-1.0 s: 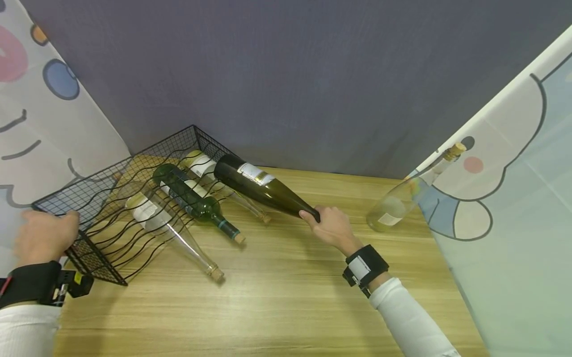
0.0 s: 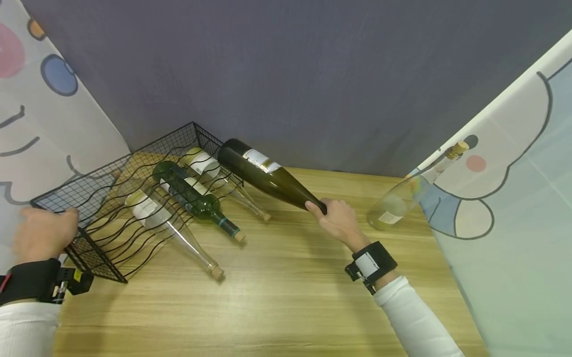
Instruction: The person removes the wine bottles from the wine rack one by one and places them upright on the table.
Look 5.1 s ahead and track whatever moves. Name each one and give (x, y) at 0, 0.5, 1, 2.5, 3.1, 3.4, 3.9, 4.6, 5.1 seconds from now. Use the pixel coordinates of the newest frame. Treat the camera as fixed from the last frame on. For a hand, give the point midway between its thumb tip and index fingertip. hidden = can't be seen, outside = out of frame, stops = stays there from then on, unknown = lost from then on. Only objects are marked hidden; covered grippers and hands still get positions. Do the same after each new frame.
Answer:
tall dark olive wine bottle: (270, 178) (278, 174) (289, 169) (314, 174) (309, 181) (308, 185) (308, 186) (306, 190) (303, 191)
right hand: (315, 214) (321, 212) (329, 208) (341, 210) (338, 216) (336, 218) (337, 218) (333, 226) (326, 224)

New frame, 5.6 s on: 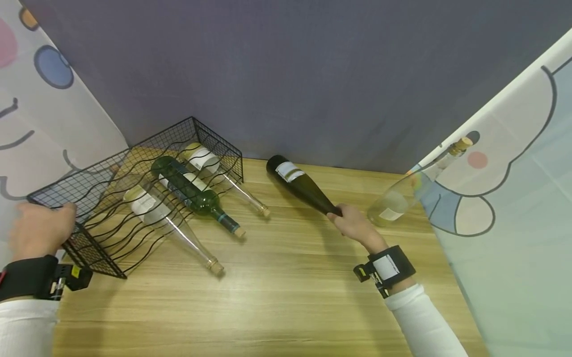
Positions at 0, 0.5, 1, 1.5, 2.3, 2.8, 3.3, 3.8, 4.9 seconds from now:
tall dark olive wine bottle: (303, 186) (308, 183) (310, 183) (315, 183) (309, 183) (307, 191) (311, 191) (310, 191) (317, 192)
right hand: (330, 219) (346, 192) (360, 176) (364, 177) (337, 189) (307, 202) (309, 208) (310, 198) (326, 163)

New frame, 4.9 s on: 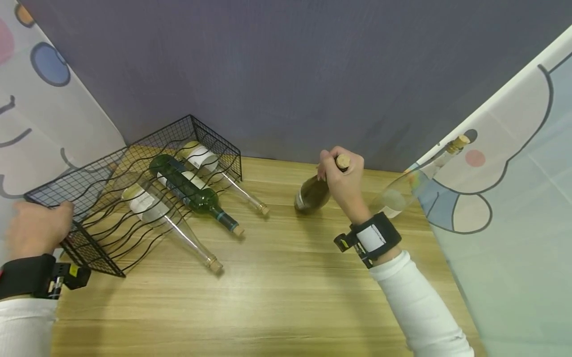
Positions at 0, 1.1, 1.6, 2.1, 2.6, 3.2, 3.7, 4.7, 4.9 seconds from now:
tall dark olive wine bottle: (316, 190) (323, 189) (324, 191) (324, 191) (325, 192) (327, 191) (332, 193) (353, 196) (359, 198)
right hand: (325, 161) (333, 144) (334, 143) (333, 147) (333, 151) (336, 152) (343, 153) (372, 157) (380, 159)

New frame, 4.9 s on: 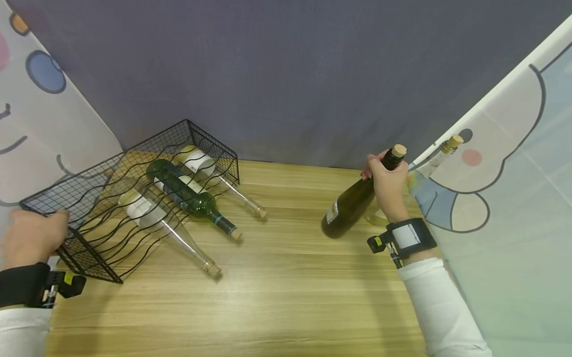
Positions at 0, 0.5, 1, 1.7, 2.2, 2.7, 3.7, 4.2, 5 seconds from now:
tall dark olive wine bottle: (356, 199) (366, 203) (376, 205) (392, 209) (400, 211) (407, 213) (416, 212) stops
right hand: (375, 160) (390, 163) (403, 165) (426, 170) (436, 172) (445, 173) (458, 173) (456, 170) (496, 145)

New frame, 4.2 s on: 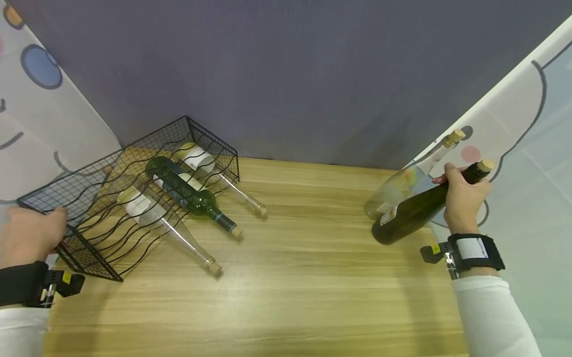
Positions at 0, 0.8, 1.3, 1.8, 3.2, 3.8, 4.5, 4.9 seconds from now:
right hand: (457, 167) (499, 142) (486, 112) (393, 116) (257, 175) (244, 199) (250, 205) (255, 209)

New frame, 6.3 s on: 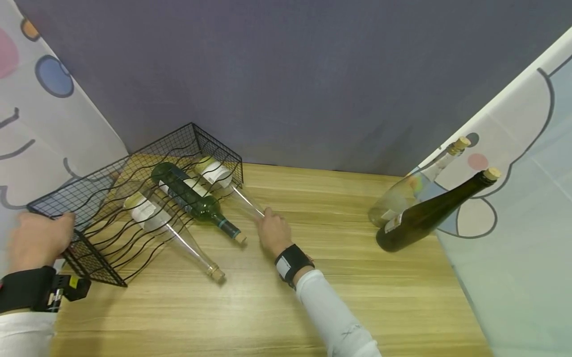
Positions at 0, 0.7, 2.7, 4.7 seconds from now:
clear glass bottle with white label: (230, 187) (232, 188) (245, 198) (257, 204)
right hand: (256, 220) (257, 223) (275, 229) (292, 231)

